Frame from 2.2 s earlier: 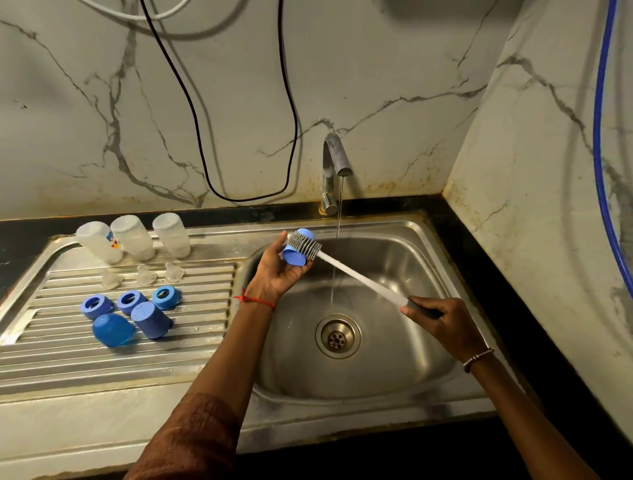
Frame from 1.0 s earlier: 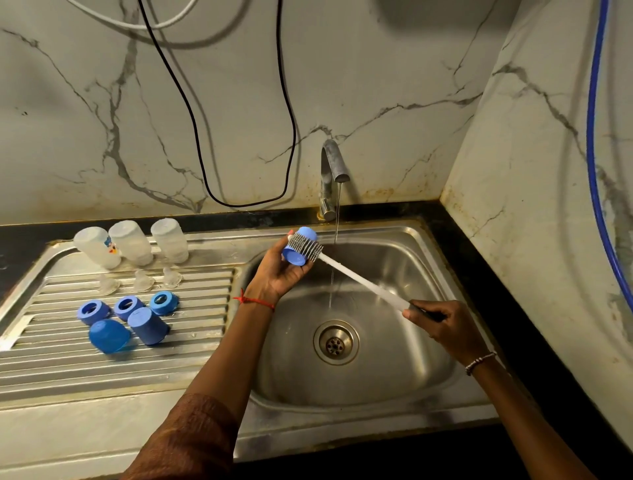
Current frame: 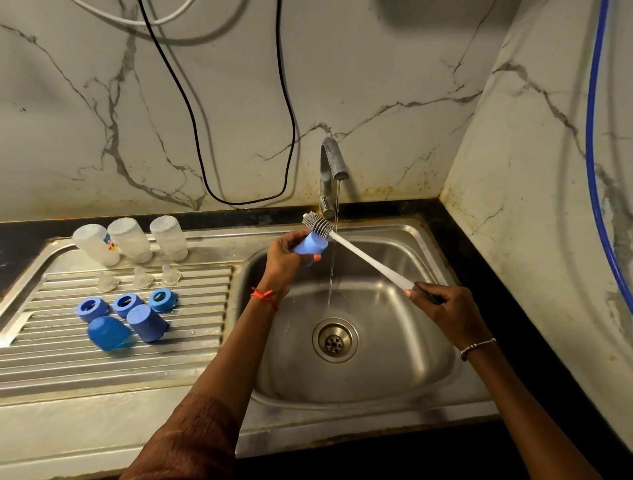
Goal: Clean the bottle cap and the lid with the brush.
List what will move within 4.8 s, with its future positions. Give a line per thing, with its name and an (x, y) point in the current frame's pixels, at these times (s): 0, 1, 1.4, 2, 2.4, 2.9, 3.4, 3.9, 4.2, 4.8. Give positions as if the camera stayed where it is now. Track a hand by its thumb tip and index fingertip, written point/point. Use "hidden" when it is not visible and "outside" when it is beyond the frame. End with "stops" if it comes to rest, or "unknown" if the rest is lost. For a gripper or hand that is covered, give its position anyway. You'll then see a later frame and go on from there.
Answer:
periwinkle bottle cap: (312, 244) (315, 247) (321, 247) (335, 238) (341, 235) (340, 224) (335, 218) (332, 221) (330, 225) (342, 239)
white and grey bottle brush: (373, 262) (369, 276) (382, 277) (347, 324) stops
left hand: (316, 258)/(310, 234) (317, 258)/(309, 239) (325, 261)/(315, 239) (339, 247)/(329, 229) (344, 240)/(334, 223) (340, 227)/(335, 218) (332, 217)/(333, 214) (323, 217)/(333, 227) (325, 223)/(341, 238) (336, 236)/(345, 251)
right hand: (405, 290)/(418, 300) (415, 304)/(421, 306) (408, 301)/(423, 320) (372, 338)/(379, 340) (375, 348)/(384, 350) stops

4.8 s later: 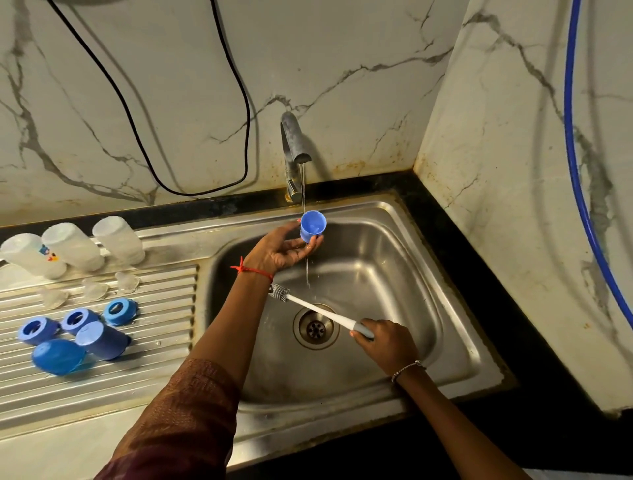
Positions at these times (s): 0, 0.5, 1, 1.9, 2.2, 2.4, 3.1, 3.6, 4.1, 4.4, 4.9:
periwinkle bottle cap: (313, 226) (284, 233) (305, 233) (287, 243) (258, 247) (201, 246) outside (13, 361) (6, 364) stops
white and grey bottle brush: (323, 313) (325, 313) (326, 314) (324, 314) (325, 316) (326, 317) (326, 320) (326, 321) (324, 320) (324, 310) (333, 270)
left hand: (306, 223)/(317, 238) (290, 237)/(280, 222) (297, 230)/(309, 238) (292, 245)/(279, 233) (264, 253)/(256, 228) (211, 252)/(198, 224) (6, 351)/outside (25, 373)/outside outside (73, 313)/(46, 276) (279, 227)/(272, 232)
right hand: (355, 334)/(364, 337) (353, 332)/(366, 339) (354, 333)/(365, 338) (353, 329)/(364, 331) (353, 330)/(362, 331) (353, 333)/(362, 333) (354, 337)/(361, 338) (352, 338)/(359, 340) (351, 337)/(358, 336) (351, 331)/(360, 332) (359, 306)/(361, 303)

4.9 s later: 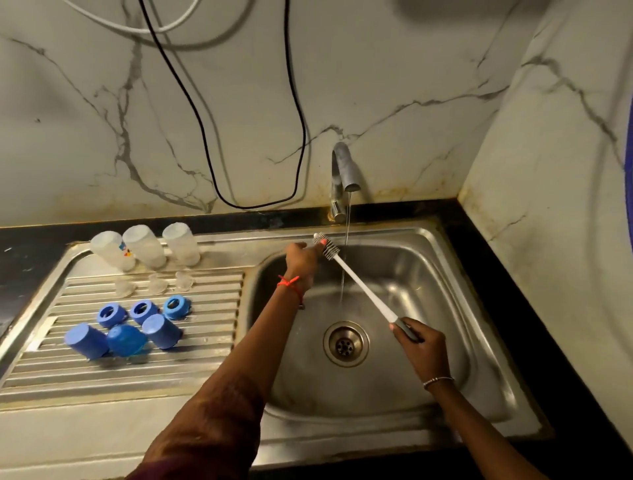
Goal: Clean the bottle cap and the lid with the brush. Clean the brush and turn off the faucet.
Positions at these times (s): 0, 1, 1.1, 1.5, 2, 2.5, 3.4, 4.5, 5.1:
white and grey bottle brush: (369, 292) (364, 283) (363, 283) (349, 269) (345, 269) (341, 279) (345, 264) (352, 270) (356, 277)
left hand: (322, 245)/(314, 249) (346, 233)/(346, 220) (346, 232)/(346, 219) (340, 223)/(336, 204) (299, 251)/(295, 245) (302, 319)/(304, 319) (344, 257)/(346, 247) (344, 248)/(352, 239) (356, 269)/(367, 258)
right hand: (391, 330)/(393, 328) (372, 315)/(377, 324) (370, 314)/(376, 323) (354, 301)/(356, 304) (378, 278)/(387, 274) (378, 244)/(380, 228) (335, 219)/(338, 208) (341, 222)/(343, 210) (365, 247)/(363, 235)

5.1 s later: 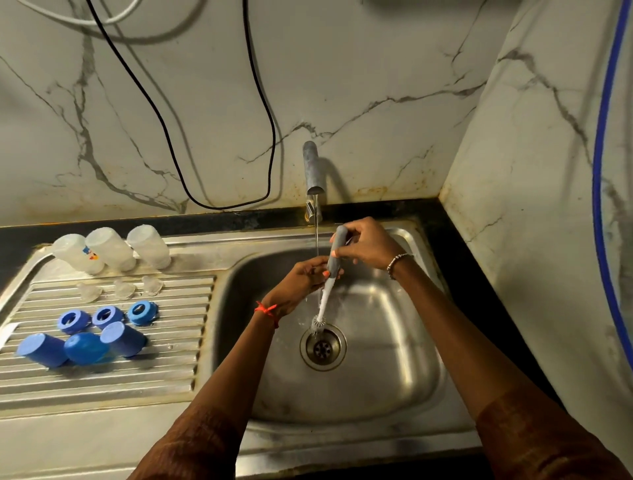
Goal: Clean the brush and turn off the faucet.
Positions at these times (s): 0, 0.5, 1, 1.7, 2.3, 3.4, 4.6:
white and grey bottle brush: (329, 280) (438, 211) (473, 255) (473, 269) (478, 274) stops
left hand: (326, 273)/(338, 262) (337, 291)/(340, 282) (326, 307)/(334, 301) (314, 309)/(323, 306) (298, 307)/(306, 303) (288, 263)/(290, 260) (194, 277)/(194, 265)
right hand: (333, 251)/(332, 238) (475, 200)/(474, 198) (494, 279)/(503, 277) (496, 320)/(496, 320) (450, 291)/(452, 280) (306, 209)/(309, 212) (274, 250)/(277, 248)

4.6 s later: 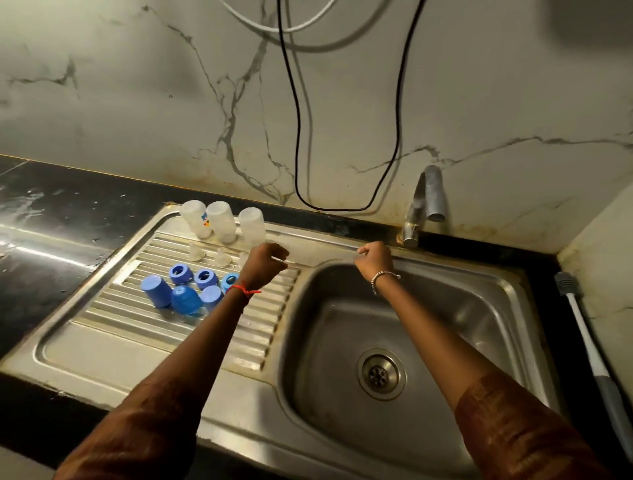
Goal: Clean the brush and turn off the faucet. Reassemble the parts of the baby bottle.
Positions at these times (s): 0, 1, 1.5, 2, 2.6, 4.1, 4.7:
sky-blue bottle collar ring: (229, 282) (235, 279) (292, 250) (321, 329) (322, 308) (330, 282) (334, 282)
clear silicone bottle nipple: hidden (246, 257) (330, 248) (351, 289) (376, 337) (335, 286) (337, 285)
left hand: (284, 267)/(286, 256) (232, 287)/(239, 270) (291, 247)/(302, 247) (327, 325)/(318, 324) (328, 299)/(326, 310) (322, 282)/(333, 283) (321, 281)/(334, 287)
right hand: (362, 263)/(364, 261) (245, 262)/(243, 260) (328, 248)/(330, 246) (388, 375)/(388, 376) (375, 336)/(372, 337) (323, 293)/(341, 276) (326, 287)/(343, 265)

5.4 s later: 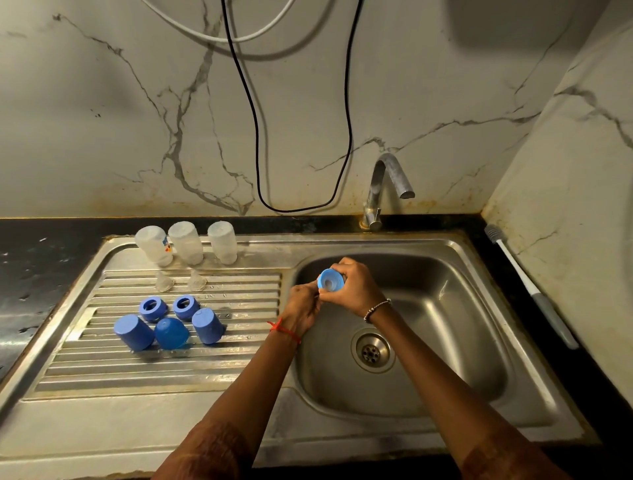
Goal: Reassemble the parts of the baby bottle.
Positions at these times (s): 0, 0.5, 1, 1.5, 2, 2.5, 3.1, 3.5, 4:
sky-blue bottle collar ring: (330, 281) (329, 283) (330, 282) (327, 286) (327, 286) (286, 294) (229, 290) (231, 297) (231, 297)
clear silicone bottle nipple: (329, 283) (326, 285) (327, 284) (324, 287) (316, 286) (288, 292) (220, 282) hidden hidden
periwinkle bottle collar ring: (186, 307) (186, 307) (186, 307) (186, 307) (186, 307) (186, 307) (186, 307) (186, 307) (183, 292)
left hand: (325, 288)/(334, 284) (321, 288)/(329, 285) (322, 278)/(333, 282) (317, 290)/(325, 289) (308, 276)/(324, 282) (269, 261)/(280, 270) (175, 288)/(176, 278) (189, 302)/(188, 285) (189, 295)/(187, 287)
right hand: (316, 292)/(328, 273) (315, 298)/(326, 281) (317, 294)/(322, 269) (316, 295)/(322, 274) (317, 295)/(326, 275) (282, 304)/(290, 289) (226, 299)/(234, 283) (208, 278)/(217, 264) (201, 272)/(197, 269)

